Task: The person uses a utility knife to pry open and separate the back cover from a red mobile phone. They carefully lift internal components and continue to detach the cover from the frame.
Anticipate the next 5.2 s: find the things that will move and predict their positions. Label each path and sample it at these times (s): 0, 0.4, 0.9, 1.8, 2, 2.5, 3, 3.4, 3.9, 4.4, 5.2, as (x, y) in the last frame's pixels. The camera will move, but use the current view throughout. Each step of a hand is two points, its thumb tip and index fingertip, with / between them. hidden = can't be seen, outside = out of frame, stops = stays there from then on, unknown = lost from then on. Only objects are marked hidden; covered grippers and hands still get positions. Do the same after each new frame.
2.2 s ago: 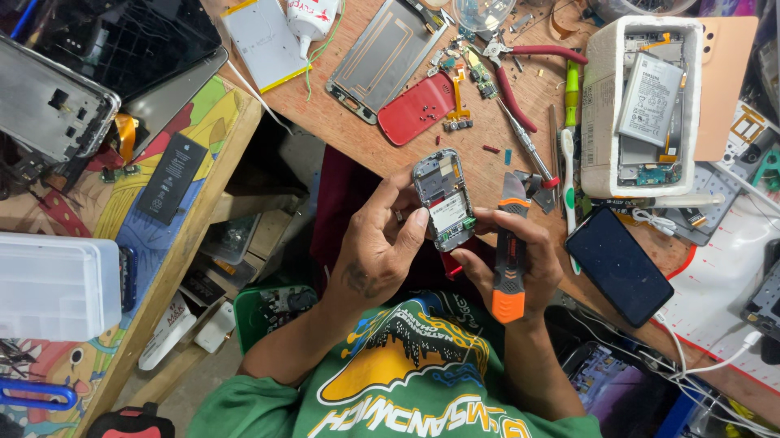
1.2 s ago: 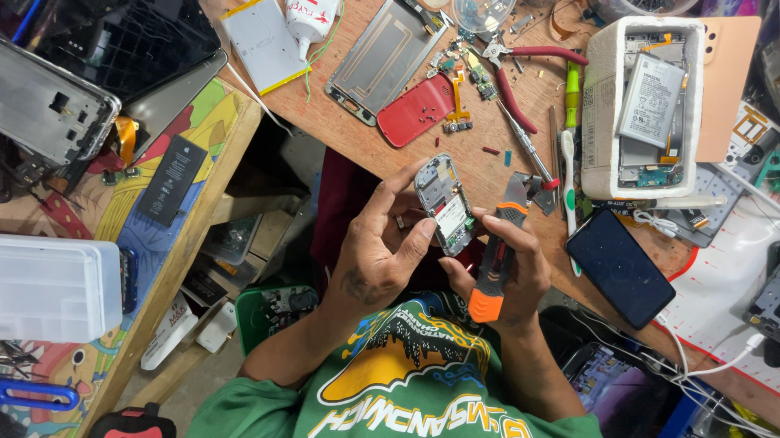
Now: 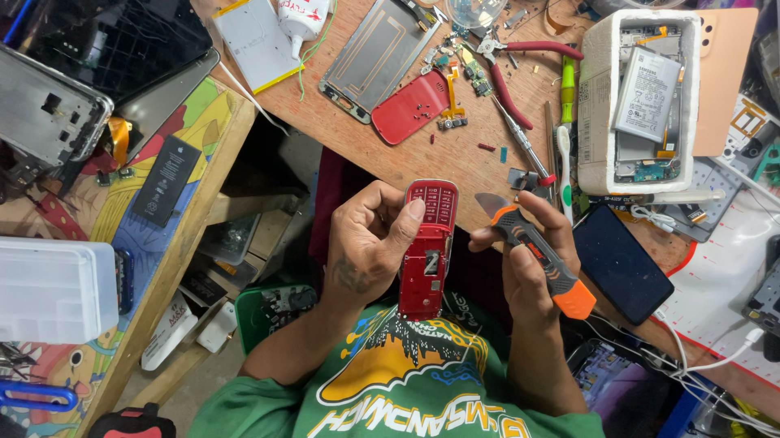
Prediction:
red slider mobile phone: (427, 247) (429, 251) (429, 235) (438, 234) (438, 232) (435, 233) (435, 235) (434, 231) (433, 236) (434, 239) (437, 242)
black and orange opener knife: (537, 255) (528, 260) (554, 248) (540, 268) (536, 271) (537, 279) (532, 278) (527, 275) (543, 251) (543, 248) (540, 239)
left hand: (417, 205)/(417, 216) (422, 211)/(426, 213) (426, 193)/(432, 198) (425, 208)/(435, 204) (427, 214)/(435, 205) (423, 215)/(427, 208) (425, 216)/(429, 210) (424, 221)/(427, 212) (420, 212)/(428, 208) (422, 216)/(430, 213) (427, 218)/(435, 212)
right hand: (522, 251)/(527, 204) (491, 252)/(512, 208) (516, 233)/(521, 212) (487, 244)/(491, 224) (484, 242)/(489, 222) (480, 250)/(488, 227) (474, 244)/(482, 225) (473, 238)/(481, 223) (483, 235)/(487, 215) (484, 237)/(487, 218) (495, 238)/(490, 218)

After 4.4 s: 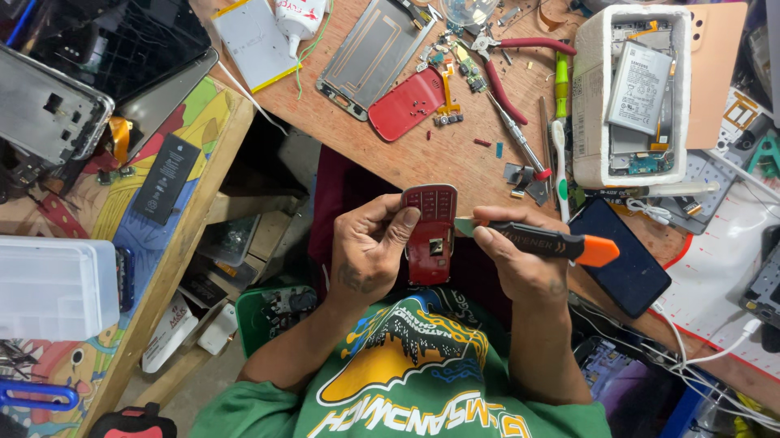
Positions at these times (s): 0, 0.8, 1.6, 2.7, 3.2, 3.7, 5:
black and orange opener knife: (540, 241) (536, 232) (539, 236) (537, 239) (533, 242) (539, 231) (547, 216)
left hand: (418, 211)/(426, 208) (423, 213)/(431, 207) (426, 212)/(432, 203) (427, 207)/(434, 205) (431, 210)/(440, 210) (430, 213)/(437, 210) (428, 201)/(440, 193)
right hand: (481, 232)/(483, 213) (491, 232)/(486, 213) (485, 226)/(487, 207) (483, 218)/(489, 201) (480, 209)/(491, 193) (478, 207)/(488, 191) (485, 216)/(488, 193)

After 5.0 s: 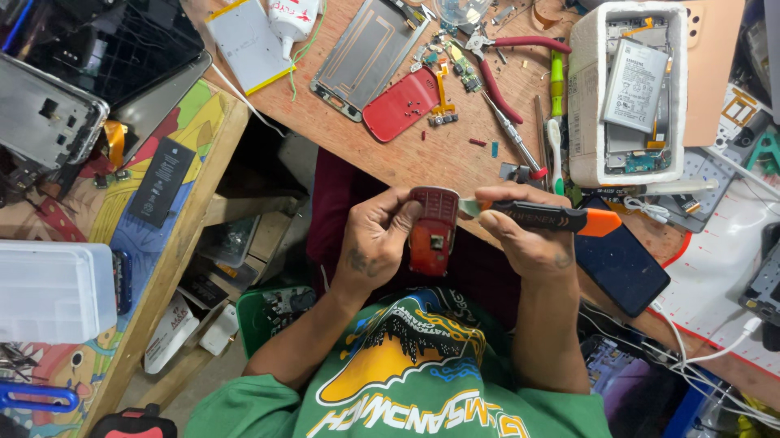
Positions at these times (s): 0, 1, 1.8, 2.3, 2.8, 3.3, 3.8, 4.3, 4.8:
red slider mobile phone: (431, 230) (423, 206) (426, 206) (423, 204) (424, 207) (423, 212) stops
black and orange opener knife: (542, 217) (536, 239) (538, 244) (537, 250) (545, 235) (546, 218) (547, 224) (539, 206) (536, 206)
left hand: (424, 202)/(435, 194) (461, 222)/(423, 150) (455, 211)/(426, 152) (451, 208)/(421, 146) (454, 217)/(433, 152) (456, 226)/(438, 161) (453, 226)/(438, 166) (452, 227)/(438, 168) (456, 232)/(440, 167)
right hand: (481, 216)/(483, 194) (470, 229)/(477, 203) (481, 212)/(490, 196) (476, 214)/(486, 201) (479, 212)/(488, 195) (481, 218)/(485, 197) (475, 226)/(479, 202) (473, 201)/(476, 187) (483, 207)/(479, 191)

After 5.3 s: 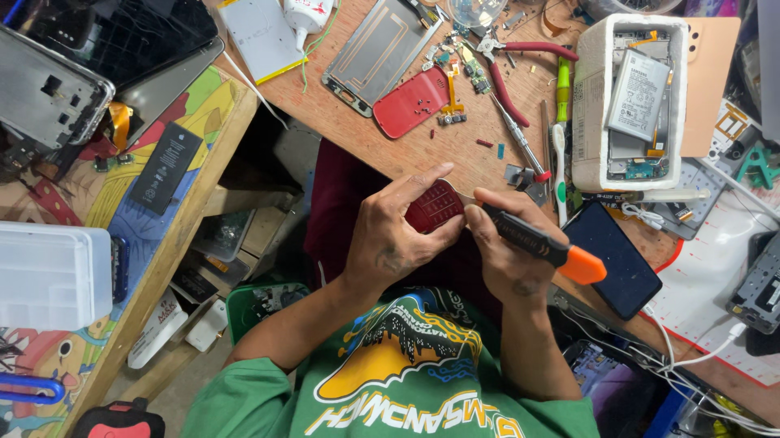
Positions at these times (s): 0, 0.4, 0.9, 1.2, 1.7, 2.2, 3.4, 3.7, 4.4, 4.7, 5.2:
red slider mobile phone: (430, 209) (427, 211) (432, 215) (433, 215) (432, 213) (440, 218) (435, 210) (438, 204) (445, 189) (457, 143) (441, 124)
black and orange opener knife: (534, 240) (527, 237) (544, 207) (547, 208) (546, 219) (548, 203) (533, 198) (538, 193) (546, 200) (561, 224) (538, 216)
left hand: (462, 220)/(447, 161) (455, 219)/(442, 165) (462, 227)/(455, 169) (461, 233)/(458, 173) (459, 228)/(455, 168) (465, 238)/(466, 181) (460, 225)/(460, 170) (465, 224)/(464, 160) (462, 214)/(463, 158) (443, 196)/(424, 177) (434, 155)/(436, 141)
right hand: (472, 209)/(482, 194) (461, 208)/(470, 191) (485, 202)/(486, 186) (485, 210)/(489, 189) (476, 206)/(487, 190) (481, 201)/(484, 183) (484, 187)/(483, 175) (495, 187)/(492, 170) (494, 189)/(497, 169) (522, 189)/(533, 172) (492, 191)/(494, 172)

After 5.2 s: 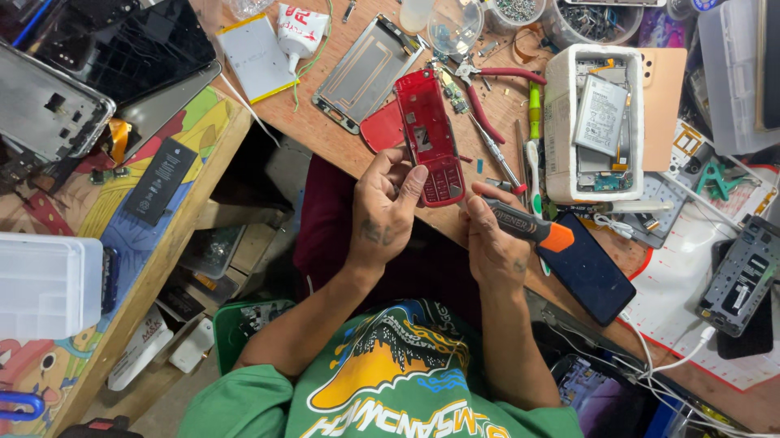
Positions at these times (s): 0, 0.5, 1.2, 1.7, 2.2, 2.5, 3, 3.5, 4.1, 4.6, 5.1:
red slider mobile phone: (430, 139) (451, 152) (453, 184) (451, 180) (456, 178) (456, 177) (454, 177) (453, 177) (444, 176) (460, 181) (448, 185)
black and orange opener knife: (522, 224) (509, 209) (511, 197) (533, 227) (515, 241) (519, 241) (513, 240) (506, 240) (529, 236) (497, 220) (480, 226)
left hand: (425, 166)/(425, 155) (446, 185)/(437, 143) (440, 254)/(445, 180) (440, 229)/(435, 186) (441, 220)/(434, 192) (440, 219)/(433, 191) (440, 218)/(434, 194) (442, 218)/(435, 191) (441, 217)/(424, 168) (452, 223)/(451, 203) (427, 210)/(435, 203)
right hand: (478, 201)/(480, 184) (457, 208)/(460, 195) (466, 194)/(464, 180) (486, 216)/(499, 196) (464, 233)/(482, 214) (464, 234)/(489, 217) (459, 231)/(485, 214) (453, 228)/(482, 216) (508, 221)/(496, 218) (474, 225)/(466, 200) (432, 239)/(454, 204)

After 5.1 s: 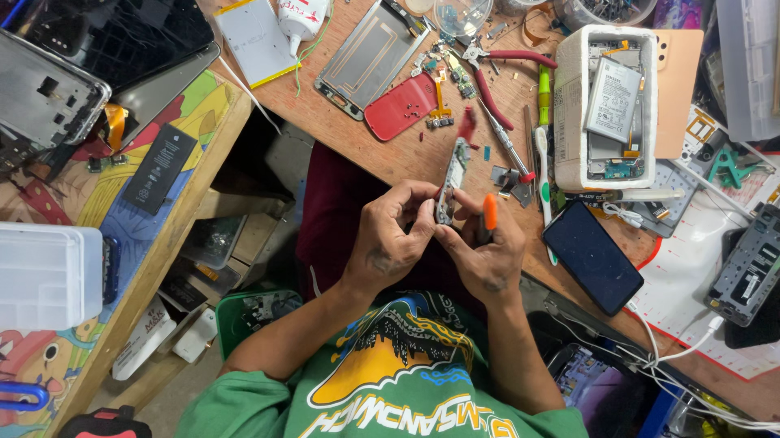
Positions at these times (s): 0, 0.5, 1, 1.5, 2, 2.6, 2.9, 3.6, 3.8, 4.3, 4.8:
red slider mobile phone: (455, 174) (434, 165) (465, 164) (445, 172) (444, 173) (443, 177) (441, 181) (439, 175) (443, 179) (429, 201) (420, 199)
black and orange opener knife: (487, 217) (484, 235) (537, 214) (524, 243) (496, 280) (506, 286) (525, 281) (507, 272) (522, 265) (527, 237) (532, 240)
left hand: (433, 200)/(441, 193) (455, 202)/(451, 200) (460, 213)/(458, 175) (452, 202)/(459, 149) (443, 197)/(457, 156) (443, 201)/(457, 156) (439, 202)/(453, 160) (437, 201)/(455, 153) (441, 205)/(458, 157) (445, 234)/(451, 160) (436, 232)/(436, 170)
right hand: (438, 230)/(460, 194) (465, 213)/(474, 209) (508, 212)/(498, 211) (477, 227)/(490, 213) (472, 228)/(482, 225) (478, 226)/(491, 223) (496, 217)/(506, 219) (481, 223)/(491, 221) (497, 211)/(503, 214) (488, 202)/(500, 199) (483, 216)/(501, 204)

